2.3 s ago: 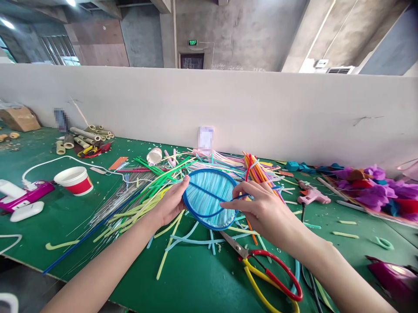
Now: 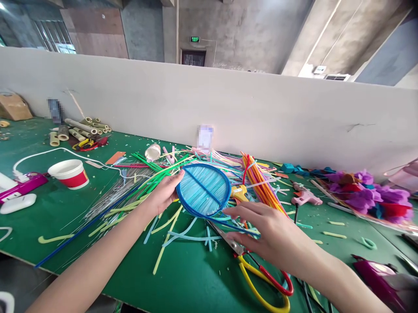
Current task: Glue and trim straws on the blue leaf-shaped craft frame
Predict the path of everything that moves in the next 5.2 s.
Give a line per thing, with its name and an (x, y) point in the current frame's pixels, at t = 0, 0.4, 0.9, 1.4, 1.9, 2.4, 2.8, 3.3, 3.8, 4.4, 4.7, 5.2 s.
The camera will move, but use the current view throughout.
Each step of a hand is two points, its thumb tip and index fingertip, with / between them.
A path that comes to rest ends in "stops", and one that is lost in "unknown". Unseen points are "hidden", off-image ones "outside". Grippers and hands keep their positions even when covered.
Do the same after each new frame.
blue leaf-shaped craft frame: (203, 190) (205, 195) (205, 197) (193, 166) (217, 174) (215, 194) (216, 194) (216, 195) (216, 196) (206, 225) (205, 229) (205, 230)
left hand: (188, 171)/(186, 182) (189, 173)/(189, 184) (188, 175)/(190, 184) (172, 165)/(180, 164) (198, 184)/(200, 171) (205, 194)/(201, 182) (206, 194)/(203, 184) (204, 196)/(204, 184) (204, 199)/(205, 190) (200, 183)/(198, 169) (200, 185)/(202, 187) (204, 191)/(201, 191)
right hand: (232, 228)/(223, 213) (237, 224)/(221, 226) (233, 221)/(219, 218) (264, 194)/(264, 184) (244, 188)/(246, 184) (244, 198)/(247, 181) (249, 199)/(249, 180) (251, 201)/(247, 178) (249, 203)/(244, 181) (234, 213)/(221, 195) (233, 214)/(220, 196) (231, 209)/(218, 197)

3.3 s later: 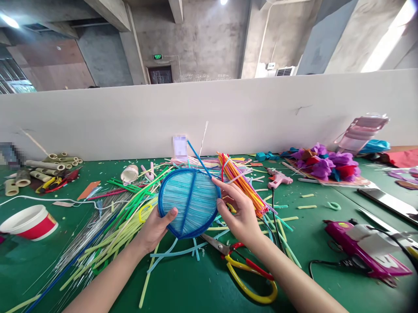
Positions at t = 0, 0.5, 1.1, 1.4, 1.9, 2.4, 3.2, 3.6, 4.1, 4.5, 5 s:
blue leaf-shaped craft frame: (189, 203) (190, 204) (184, 236) (184, 241) (185, 241) (185, 240) (181, 212) (187, 213) stops
left hand: (177, 207)/(180, 194) (178, 210)/(182, 200) (170, 196)/(171, 181) (172, 198)/(176, 198) (178, 202)/(177, 202) (177, 200)/(178, 200) (176, 196)/(178, 198) (179, 205)/(182, 206) (181, 208)/(186, 208) stops
right hand: (219, 200)/(211, 180) (219, 202)/(211, 183) (209, 215)/(194, 201) (209, 216)/(193, 202) (206, 212)/(192, 204) (208, 208)/(196, 200) (203, 190)/(199, 185) (197, 201)/(194, 194) (197, 198)/(194, 199) (199, 201)/(191, 197) (193, 202)/(192, 199)

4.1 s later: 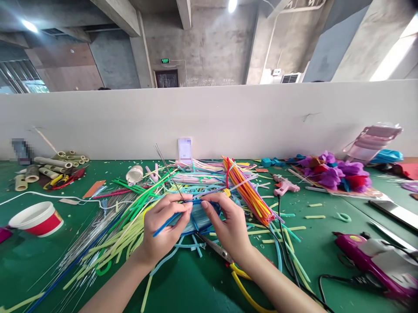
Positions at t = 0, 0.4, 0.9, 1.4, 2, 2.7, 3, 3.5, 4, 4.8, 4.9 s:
blue leaf-shaped craft frame: (195, 217) (195, 217) (195, 218) (192, 219) (187, 221) (187, 221) (187, 222) (189, 220) stops
left hand: (188, 212)/(193, 212) (189, 213)/(195, 214) (188, 212)/(194, 214) (183, 218)/(184, 211) (175, 215)/(173, 200) (179, 214)/(174, 196) (181, 216)/(174, 198) (179, 213)/(170, 194) (181, 213)/(171, 195) (180, 213)/(168, 194) (178, 211)/(166, 192)
right hand: (205, 203)/(201, 203) (206, 206)/(198, 201) (200, 207)/(198, 203) (199, 209)/(199, 207) (196, 214)/(197, 207) (191, 212)/(194, 209) (191, 213)/(192, 209) (197, 210)/(194, 199) (198, 207)/(197, 207) (196, 209)/(196, 205) (194, 215)/(197, 197)

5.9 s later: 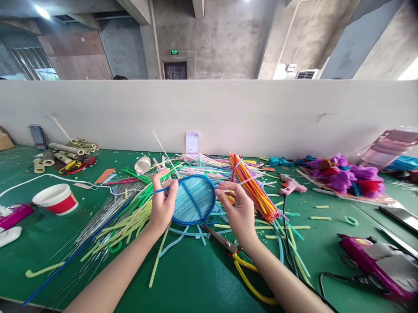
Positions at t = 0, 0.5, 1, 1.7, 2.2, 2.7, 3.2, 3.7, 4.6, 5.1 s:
blue leaf-shaped craft frame: (193, 200) (185, 195) (179, 189) (181, 190) (189, 212) (190, 211) (189, 209) (187, 203) (183, 193) (189, 200)
left hand: (176, 181)/(170, 172) (164, 175)/(160, 174) (155, 174)/(153, 175) (158, 173)/(155, 171) (174, 178)/(172, 169) (175, 179)/(173, 170) (173, 178)/(171, 169) (169, 175)/(167, 169) (159, 174)/(156, 171) (166, 177)/(162, 171)
right hand: (217, 191)/(219, 187) (216, 194)/(215, 195) (223, 193)/(218, 208) (228, 192)/(223, 209) (214, 199)/(210, 200) (219, 194)/(212, 205) (213, 199)/(214, 209) (209, 201)/(213, 216) (221, 194)/(219, 201) (214, 199)/(216, 203)

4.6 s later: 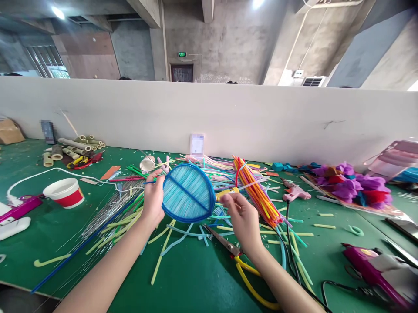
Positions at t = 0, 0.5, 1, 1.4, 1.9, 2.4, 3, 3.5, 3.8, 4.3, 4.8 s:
blue leaf-shaped craft frame: (187, 193) (194, 200) (191, 199) (191, 198) (190, 197) (192, 200) (190, 195) (200, 186) (232, 195) (233, 184) (225, 177)
left hand: (165, 174)/(162, 170) (173, 177)/(169, 171) (170, 177)/(167, 173) (170, 177)/(168, 174) (170, 177)/(167, 175) (171, 178)/(169, 176) (169, 177)/(166, 175) (167, 174)/(167, 175) (157, 168)/(155, 168) (224, 155)/(224, 144) (212, 144)/(212, 146)
right hand: (225, 196)/(223, 203) (218, 201)/(220, 204) (215, 202)/(214, 199) (216, 201)/(213, 195) (215, 215)/(210, 208) (216, 219)/(215, 218) (211, 212)/(214, 205) (226, 194)/(224, 193) (265, 180)/(257, 174) (258, 147)/(253, 147) (242, 149)/(240, 139)

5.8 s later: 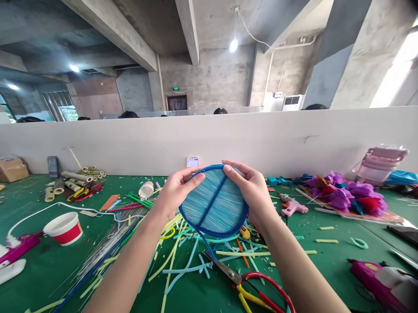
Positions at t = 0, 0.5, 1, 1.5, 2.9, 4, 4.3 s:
blue leaf-shaped craft frame: (215, 201) (228, 197) (232, 193) (234, 190) (231, 189) (214, 201) (212, 201)
left hand: (206, 174)/(210, 171) (202, 182)/(213, 189) (211, 195)/(212, 195) (214, 208)/(217, 200) (213, 198)/(212, 194) (192, 203)/(197, 196) (192, 203)/(195, 197)
right hand: (226, 167)/(221, 165) (240, 160)/(238, 170) (247, 158)/(244, 167) (250, 158)/(247, 165) (246, 160)/(244, 164) (229, 179)/(233, 185) (226, 179)/(225, 176)

